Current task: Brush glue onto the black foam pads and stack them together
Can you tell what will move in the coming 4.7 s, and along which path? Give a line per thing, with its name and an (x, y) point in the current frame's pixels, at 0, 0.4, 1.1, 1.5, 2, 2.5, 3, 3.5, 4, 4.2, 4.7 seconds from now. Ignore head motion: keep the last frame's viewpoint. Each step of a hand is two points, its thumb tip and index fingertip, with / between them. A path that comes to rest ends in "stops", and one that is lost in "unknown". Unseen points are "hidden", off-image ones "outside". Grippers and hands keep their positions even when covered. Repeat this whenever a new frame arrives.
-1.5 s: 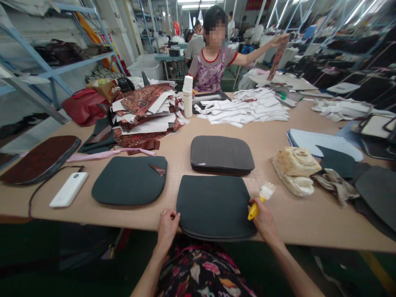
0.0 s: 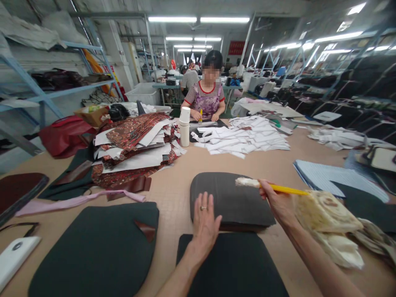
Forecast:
yellow-handled glue brush: (271, 187) (215, 195) (204, 197) (209, 166) (215, 162) (251, 164) (268, 170) (277, 178) (297, 213) (317, 248) (212, 198)
left hand: (218, 215)/(211, 198) (235, 240)/(233, 214) (236, 243)/(233, 215) (238, 243)/(232, 214) (238, 243)/(233, 212) (230, 242)/(232, 213) (229, 237)/(234, 212) (226, 233)/(235, 211) (227, 232)/(235, 211) (228, 235)/(235, 211) (240, 245)/(233, 215)
right hand: (260, 182)/(257, 184) (209, 195)/(208, 195) (199, 198)/(199, 200) (204, 164)/(207, 168) (211, 164)/(209, 164) (248, 165)/(245, 164) (265, 169)/(262, 169) (271, 175)/(268, 176) (289, 208)/(285, 208) (302, 233)/(298, 228) (206, 197)/(207, 199)

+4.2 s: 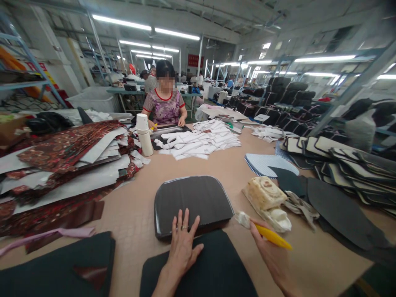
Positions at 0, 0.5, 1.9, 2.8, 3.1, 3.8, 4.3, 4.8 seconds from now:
yellow-handled glue brush: (262, 230) (172, 211) (198, 168) (184, 223) (218, 217) (275, 206) (278, 213) (275, 217)
left hand: (196, 244)/(200, 217) (206, 251)/(199, 221) (194, 241)/(190, 213) (155, 223)/(163, 208) (155, 223)/(164, 208) (193, 227)/(193, 205) (191, 225)/(192, 219) (192, 228)/(192, 219)
right hand: (251, 220)/(249, 216) (165, 212)/(168, 213) (193, 165)/(195, 171) (179, 220)/(182, 225) (212, 214)/(214, 219) (267, 202)/(263, 202) (261, 200)/(253, 198) (258, 203)/(251, 202)

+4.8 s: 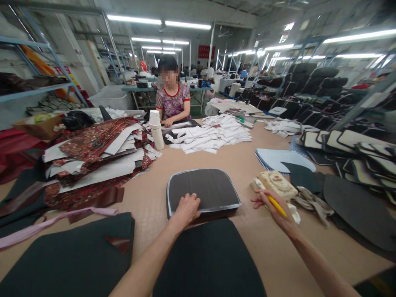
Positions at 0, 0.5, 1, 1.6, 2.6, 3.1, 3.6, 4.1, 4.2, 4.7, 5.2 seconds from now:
yellow-handled glue brush: (278, 206) (276, 207) (237, 181) (293, 207) (288, 289) (281, 279) (279, 282) (277, 280) (278, 277) (277, 276) (272, 275)
black foam pad: (202, 191) (203, 188) (196, 202) (205, 178) (213, 279) (210, 269) (209, 268) (209, 272) (209, 271) (209, 272) (212, 274)
left hand: (199, 213)/(199, 206) (193, 207)/(198, 206) (169, 215)/(174, 215) (142, 231)/(138, 214) outside/(147, 283) outside/(151, 268) unknown
right hand: (261, 193)/(255, 193) (261, 198)/(259, 195) (233, 190)/(226, 182) (260, 203)/(262, 198) outside/(271, 288) (267, 289)/(266, 280) (266, 292)/(265, 283) (266, 288)/(261, 274) (266, 287)/(260, 269) (266, 285)/(259, 261) (262, 289)/(256, 272)

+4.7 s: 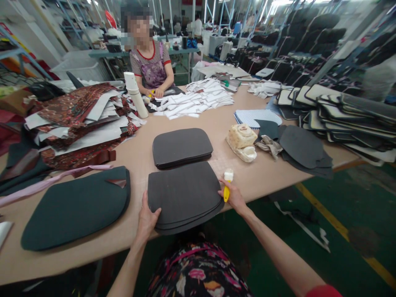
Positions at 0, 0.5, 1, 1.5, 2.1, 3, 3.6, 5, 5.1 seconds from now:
yellow-handled glue brush: (228, 186) (225, 186) (220, 190) (220, 190) (219, 191) (209, 188) (205, 182) (215, 173) (217, 174)
black foam pad: (184, 192) (187, 193) (186, 194) (187, 194) (187, 195) (190, 204) (192, 205) (184, 199) (184, 199)
left hand: (159, 206)/(145, 190) (159, 210)/(145, 192) (158, 211)/(143, 193) (158, 212)/(144, 192) (155, 217)/(163, 202) (174, 193)/(174, 182) (167, 200)/(161, 186) (166, 196)/(165, 186) (165, 196)/(164, 187)
right hand: (220, 191)/(219, 181) (217, 194)/(216, 187) (214, 197)/(212, 192) (213, 198)/(212, 193) (214, 198)/(212, 193) (203, 191)/(200, 188) (198, 188)/(197, 182) (208, 175)/(207, 172) (209, 176)/(208, 172)

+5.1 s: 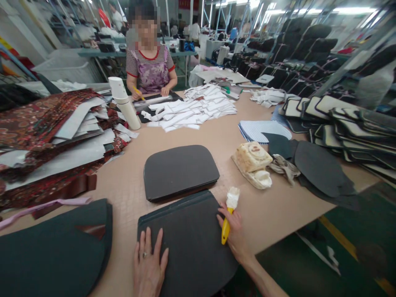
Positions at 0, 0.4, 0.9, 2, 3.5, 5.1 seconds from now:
yellow-handled glue brush: (229, 214) (229, 230) (230, 229) (231, 227) (217, 217) hidden
black foam pad: (186, 247) (181, 244) (186, 229) (188, 220) (177, 249) (177, 249)
left hand: (160, 250)/(160, 233) (202, 208)/(204, 201) (210, 200)/(210, 201) (210, 197)/(205, 193) (98, 277)/(79, 267) outside/(21, 282)
right hand: (219, 217)/(218, 211) (222, 230)/(217, 224) (224, 229)/(220, 222) (225, 226)/(221, 219) (207, 228)/(207, 218) unknown

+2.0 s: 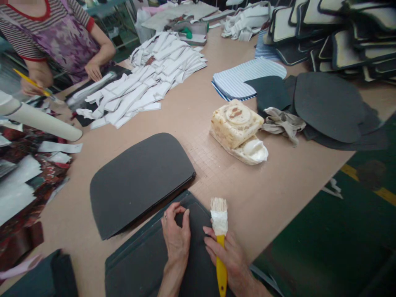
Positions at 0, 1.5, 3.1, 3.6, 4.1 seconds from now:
yellow-handled glue brush: (220, 244) (201, 231) hidden hidden (195, 249)
black foam pad: (158, 260) (157, 295) stops
dark green leather panel: (46, 280) (46, 280) (46, 280) (46, 280) outside
left hand: (186, 210)/(179, 204) outside outside outside outside
right hand: (212, 244)/(204, 239) (192, 249)/(192, 231) unknown

